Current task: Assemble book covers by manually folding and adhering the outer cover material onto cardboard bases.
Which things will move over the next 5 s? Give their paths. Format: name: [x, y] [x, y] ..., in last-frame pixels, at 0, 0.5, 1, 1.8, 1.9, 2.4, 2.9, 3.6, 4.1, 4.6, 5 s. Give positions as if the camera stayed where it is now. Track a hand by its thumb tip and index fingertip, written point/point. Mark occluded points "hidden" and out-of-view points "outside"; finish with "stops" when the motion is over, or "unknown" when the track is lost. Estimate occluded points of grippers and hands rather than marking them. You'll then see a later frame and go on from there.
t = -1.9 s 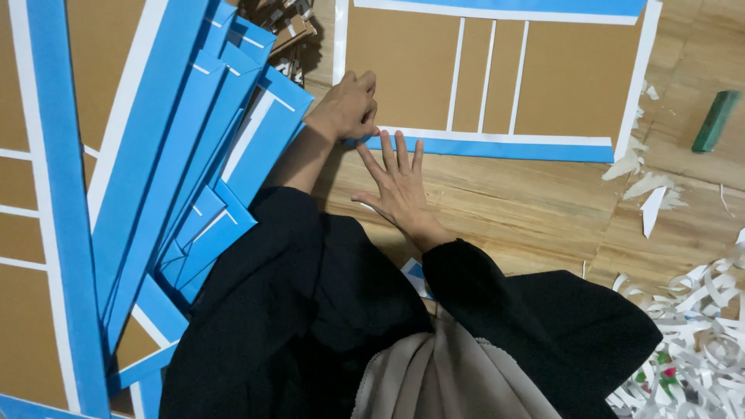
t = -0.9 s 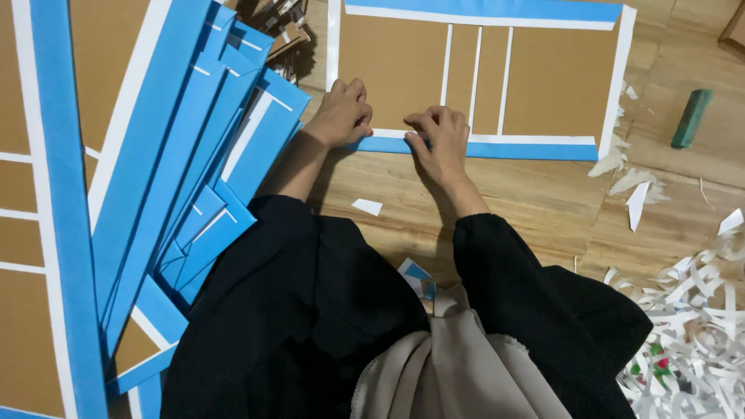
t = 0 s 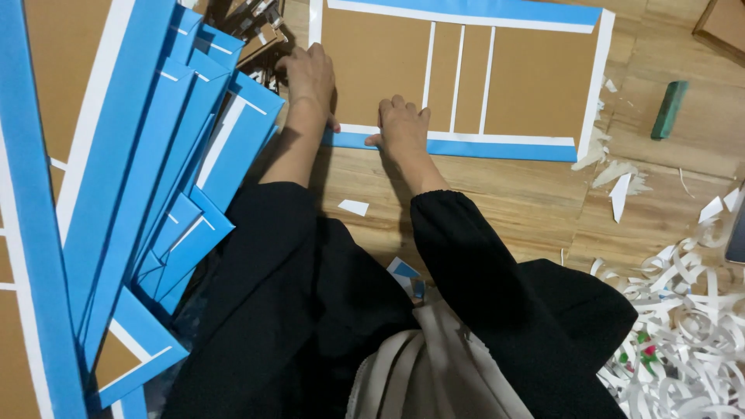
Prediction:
cardboard book cover with blue paper edges: [458, 78] [459, 78] [462, 80] [495, 137] [494, 148] [496, 161] [501, 170] [484, 155] [484, 154] [491, 154] [486, 149]
left hand: [339, 133]/[314, 63] [338, 128]/[318, 86] [340, 128]/[321, 80] [394, 214]/[395, 192] [395, 217]/[397, 197] [395, 227]/[403, 206] [393, 227]/[402, 204] [384, 224]/[404, 206] [384, 222]/[404, 203] [385, 226]/[386, 196] [388, 204]/[382, 194]
right hand: [364, 140]/[385, 122] [326, 186]/[337, 143] [317, 191]/[320, 150] [446, 208]/[463, 184] [436, 216]/[451, 190] [435, 219]/[443, 200] [432, 223]/[441, 214] [427, 217]/[434, 207] [425, 228]/[431, 201] [427, 220]/[433, 199] [426, 207]/[433, 198]

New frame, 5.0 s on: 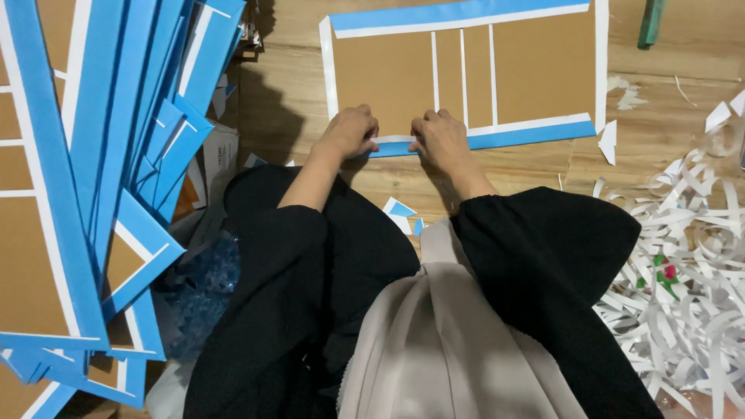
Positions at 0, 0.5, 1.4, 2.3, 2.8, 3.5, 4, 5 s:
cardboard book cover with blue paper edges: [464, 77] [465, 67] [466, 63] [464, 42] [466, 41] [466, 41] [464, 45] [466, 36]
left hand: [377, 147]/[370, 138] [375, 136]/[372, 127] [380, 130]/[374, 79] [409, 114]/[398, 46] [441, 109]/[416, 44] [467, 107]/[442, 44] [468, 110]/[443, 45] [478, 92]/[469, 91]
right hand: [413, 145]/[419, 135] [417, 128]/[415, 126] [427, 124]/[416, 119] [411, 149]/[436, 110] [415, 147]/[442, 106] [465, 102]/[481, 94] [468, 108]/[481, 102] [464, 140]/[483, 102]

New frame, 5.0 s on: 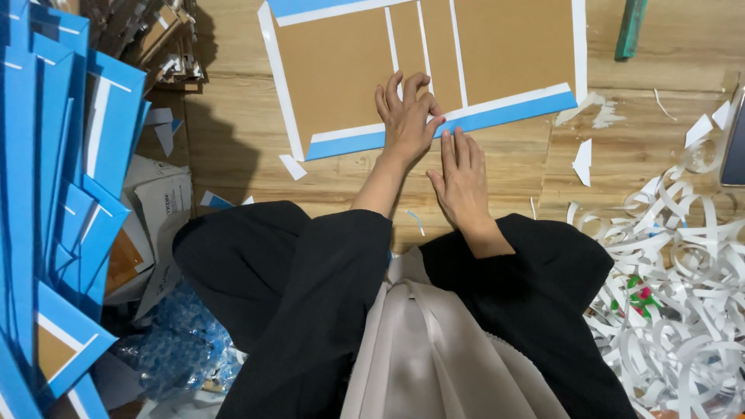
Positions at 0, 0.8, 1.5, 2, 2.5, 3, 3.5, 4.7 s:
left hand: [442, 116]/[433, 116] [433, 110]/[433, 104] [431, 109]/[430, 106] [427, 106]/[429, 103] [436, 109]/[431, 107] [435, 107]/[431, 105] [433, 103]/[427, 94] [420, 129]/[423, 93]
right hand: [429, 169]/[446, 130] [422, 162]/[451, 122] [426, 160]/[451, 122] [424, 158]/[449, 118] [424, 159]/[448, 117] [425, 158]/[447, 117] [424, 153]/[442, 117] [408, 158]/[436, 113]

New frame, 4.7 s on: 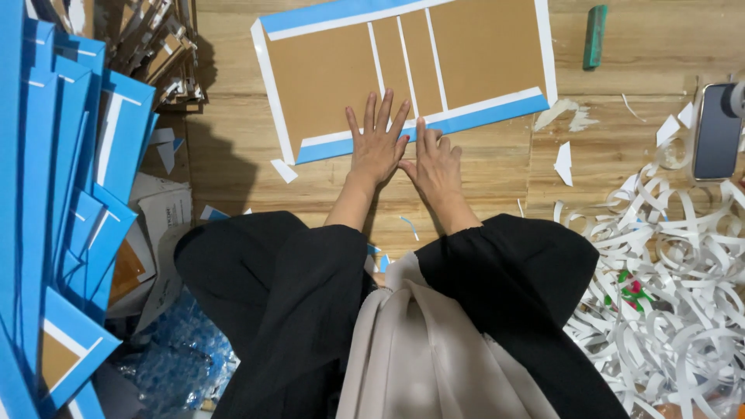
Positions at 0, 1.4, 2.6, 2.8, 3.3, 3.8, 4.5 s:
cardboard book cover with blue paper edges: [407, 70] [404, 130] [408, 110] [406, 108] [397, 108] [397, 119] [404, 130]
left hand: [407, 137]/[408, 104] [393, 203]/[392, 177] [382, 185]/[385, 165] [379, 179]/[384, 163] [375, 171]/[377, 172] [364, 202]/[368, 202] [382, 205]/[399, 186]
right hand: [398, 165]/[421, 121] [410, 202]/[417, 174] [432, 176]/[430, 160] [427, 177]/[430, 165] [423, 199]/[421, 179] [430, 196]/[425, 185] [465, 186]/[465, 178]

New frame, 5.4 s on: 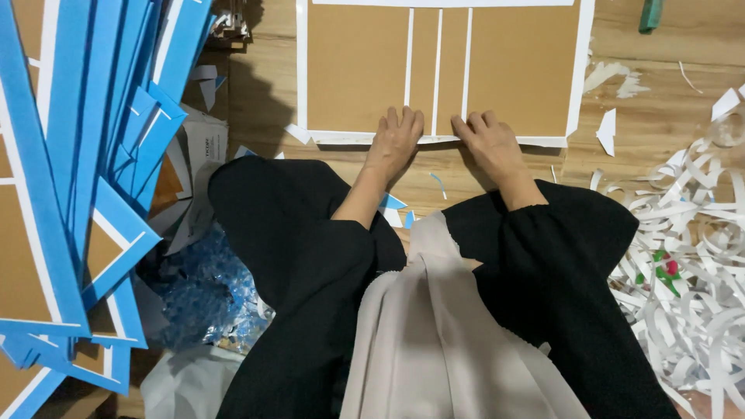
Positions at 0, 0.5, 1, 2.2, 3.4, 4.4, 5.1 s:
left hand: [412, 131]/[416, 114] [411, 122]/[411, 118] [429, 138]/[427, 108] [463, 119]/[454, 110] [461, 115]/[450, 110] [460, 115]/[453, 106] [456, 115]/[458, 96]
right hand: [466, 137]/[459, 123] [463, 131]/[459, 124] [460, 130]/[457, 120] [509, 139]/[517, 104] [494, 124]/[546, 99] [439, 165]/[479, 122] [416, 170]/[422, 133]

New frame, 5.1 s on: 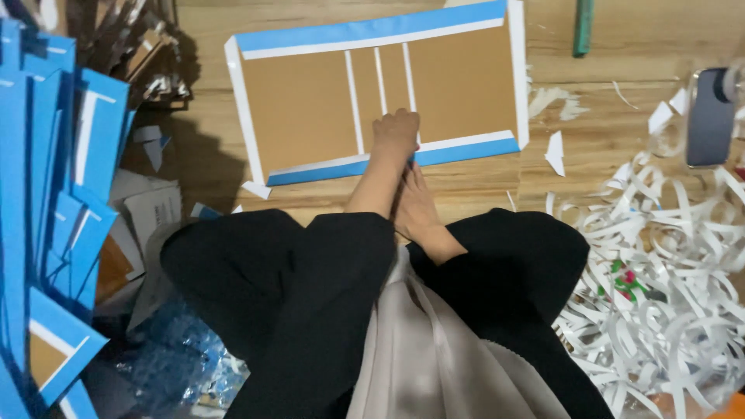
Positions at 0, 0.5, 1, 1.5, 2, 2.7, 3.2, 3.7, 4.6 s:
cardboard book cover with blue paper edges: [382, 94] [385, 95] [381, 96] [374, 80] [380, 77] [376, 74] [377, 68] stops
left hand: [413, 145]/[412, 126] [408, 143]/[412, 128] [348, 157]/[335, 145] [295, 162]/[282, 160] [300, 157]/[287, 155] stops
right hand: [377, 208]/[379, 171] [345, 209]/[348, 175] [340, 214]/[350, 160] [339, 187]/[345, 140] [331, 153]/[344, 143] [326, 148]/[341, 142] [357, 123]/[352, 108] [371, 147]/[371, 127] [377, 137]/[379, 133]

